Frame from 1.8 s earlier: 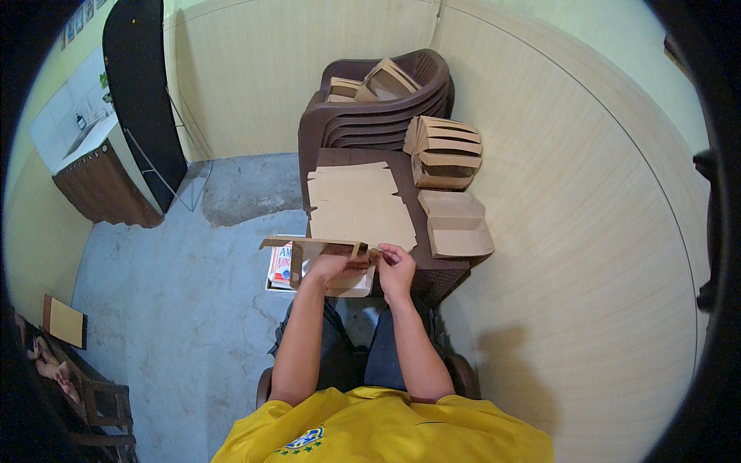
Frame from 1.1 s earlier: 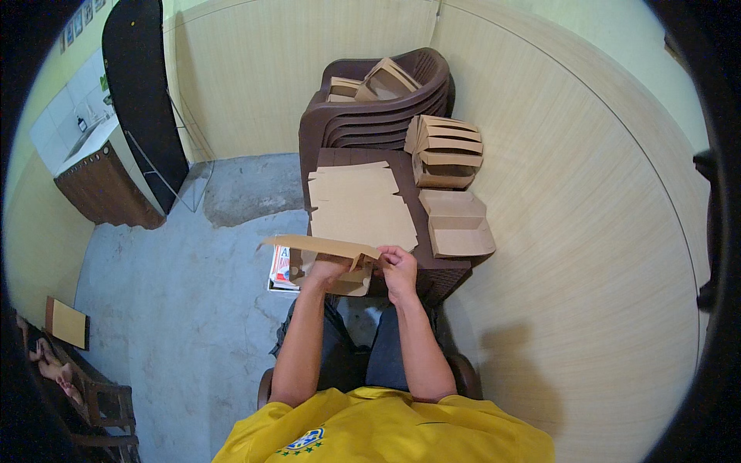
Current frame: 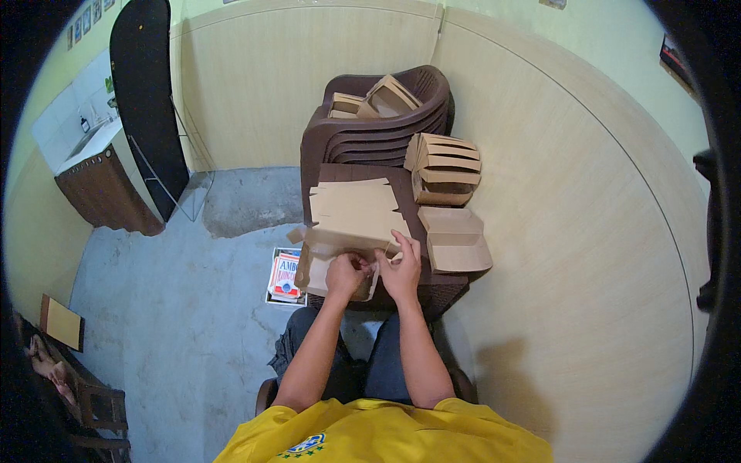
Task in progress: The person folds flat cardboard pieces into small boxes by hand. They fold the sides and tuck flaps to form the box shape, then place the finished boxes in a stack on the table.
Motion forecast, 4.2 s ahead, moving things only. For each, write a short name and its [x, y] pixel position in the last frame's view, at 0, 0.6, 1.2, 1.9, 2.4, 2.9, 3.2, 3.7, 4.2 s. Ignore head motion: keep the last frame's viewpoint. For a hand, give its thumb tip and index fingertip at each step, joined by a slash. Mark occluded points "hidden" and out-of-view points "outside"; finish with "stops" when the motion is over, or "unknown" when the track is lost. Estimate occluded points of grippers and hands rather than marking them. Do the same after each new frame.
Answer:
brown cardboard clamshell box: [340, 257] [335, 241] [332, 252] [327, 264] [325, 269] [329, 264] [328, 264] [322, 269] [324, 280]
left hand: [368, 267]/[360, 264] [362, 229]/[358, 218] [368, 242]/[355, 240] [368, 250]/[355, 242] [366, 253]/[358, 247] [363, 251]/[355, 253] [364, 250]/[362, 247] [371, 254]/[370, 254] [372, 257]/[369, 255]
right hand: [383, 249]/[390, 237] [382, 248]/[386, 242] [378, 247]/[378, 245] [377, 250]/[379, 248] [372, 255]/[375, 253] [367, 257]/[372, 254] [371, 260]/[374, 253] [379, 261]/[379, 254] [382, 262]/[381, 256]

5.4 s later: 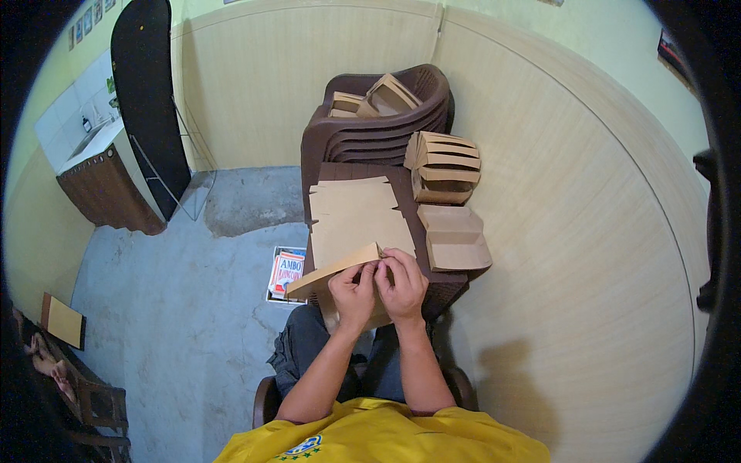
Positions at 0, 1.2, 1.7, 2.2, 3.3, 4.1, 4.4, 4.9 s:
brown cardboard clamshell box: [342, 287] [348, 278] [356, 256] [357, 259] [360, 237] [367, 236] [369, 243] [367, 245]
left hand: [371, 261]/[370, 258] [374, 262]/[376, 261] [389, 312]/[391, 309] [386, 259]/[383, 244] [397, 260]/[395, 246] [407, 267]/[402, 255] [408, 266]/[401, 254] [409, 266]/[408, 259]
right hand: [382, 262]/[386, 258] [392, 269]/[403, 246] [397, 259]/[417, 223] [403, 255]/[412, 232] [405, 258]/[406, 255] [419, 261]/[420, 259] stops

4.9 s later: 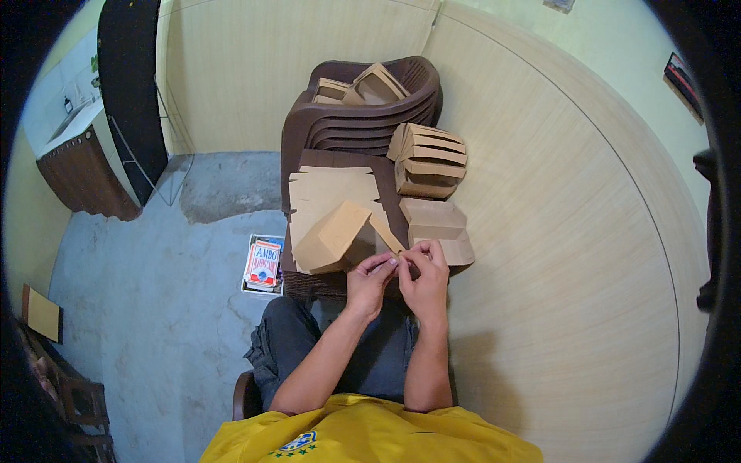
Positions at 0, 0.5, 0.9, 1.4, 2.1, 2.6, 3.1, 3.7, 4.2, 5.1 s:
brown cardboard clamshell box: [348, 237] [345, 237] [344, 235] [346, 263] [353, 267] [369, 280] [362, 276] [349, 282] [390, 264] [435, 235]
left hand: [391, 260]/[391, 253] [389, 256]/[389, 251] [382, 253]/[382, 249] [383, 257]/[384, 249] [394, 287]/[389, 270] [329, 297]/[331, 243] [326, 261]/[337, 255] [304, 274]/[336, 240] [386, 316]/[364, 243] [436, 273]/[420, 231]
right hand: [403, 257]/[406, 253] [398, 258]/[399, 253] [383, 261]/[389, 253] [395, 259]/[395, 247] [404, 248]/[404, 242] [421, 242]/[421, 235] [408, 247]/[425, 230] [378, 265]/[374, 258] [389, 245]/[406, 250] [439, 221]/[436, 213]

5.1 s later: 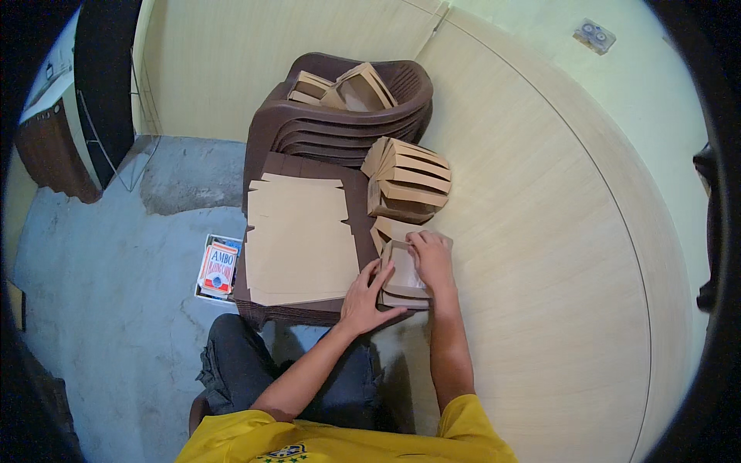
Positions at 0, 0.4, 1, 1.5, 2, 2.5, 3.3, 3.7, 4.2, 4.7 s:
brown cardboard clamshell box: [405, 264] [409, 258] [407, 258] [406, 256] stops
die-cut cardboard box blank: [300, 237] [300, 237] [300, 237] [300, 237] [300, 237] [311, 241] [305, 237] [294, 222] [264, 248] [263, 248]
left hand: [402, 306]/[389, 260] [401, 303]/[389, 260] [396, 297]/[383, 276] [391, 298]/[384, 264] [318, 295]/[307, 261] [314, 296]/[308, 268] [302, 289]/[291, 275] [292, 255]/[293, 246] [304, 260]/[305, 238] [302, 259]/[306, 237]
right hand: [411, 249]/[409, 239] [394, 263]/[394, 242] [421, 292]/[418, 281] [391, 269]/[403, 238] [383, 261]/[396, 229] [392, 280]/[402, 266] [317, 288]/[320, 276] [318, 253]/[332, 237] [304, 260]/[316, 242] [277, 304]/[316, 270]

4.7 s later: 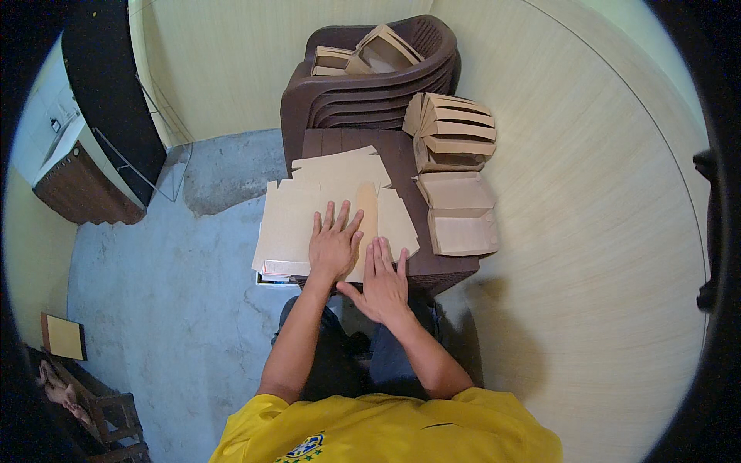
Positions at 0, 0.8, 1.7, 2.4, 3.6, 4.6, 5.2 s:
die-cut cardboard box blank: [317, 228] [320, 227] [336, 215] [329, 210] [333, 215] [335, 217] [348, 210]
left hand: [359, 233]/[360, 210] [358, 228]/[356, 205] [335, 236]/[335, 220] [353, 238]/[355, 219] [346, 220]/[347, 197] [347, 218]/[344, 196] [328, 224]/[333, 214]
right hand: [340, 282]/[375, 242] [342, 255]/[367, 214] [397, 217]/[401, 213] [366, 245]/[365, 214] [334, 215]/[358, 187] [351, 251]/[374, 214] [374, 243]/[385, 227]

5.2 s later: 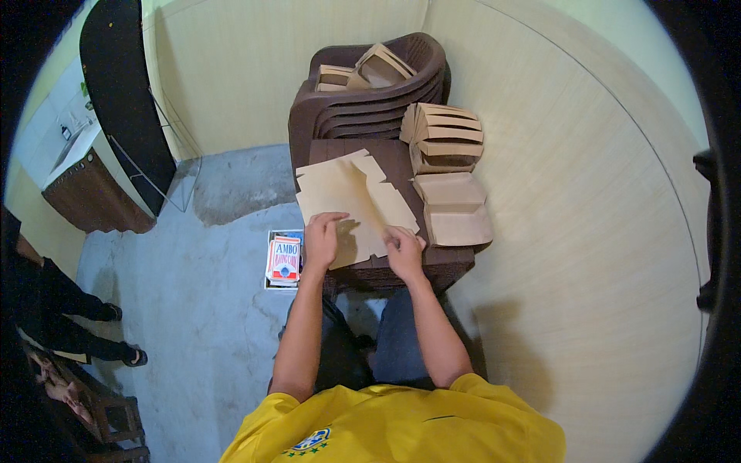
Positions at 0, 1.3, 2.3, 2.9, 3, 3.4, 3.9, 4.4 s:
die-cut cardboard box blank: [351, 210] [336, 211] [341, 221] [340, 220] [341, 220] [345, 219] [341, 205] [348, 208]
left hand: [333, 222]/[338, 213] [314, 224]/[310, 212] [358, 218]/[362, 198] [357, 214]/[360, 198] [357, 213]/[359, 198] [331, 198]/[329, 184] [313, 224]/[309, 212] [329, 253]/[334, 223]
right hand: [376, 239]/[385, 226] [336, 261]/[360, 216] [343, 208]/[370, 187] [354, 215]/[373, 196] [354, 199]/[370, 186] [359, 269]/[368, 230] [378, 235]/[378, 225] [381, 200]/[392, 190]

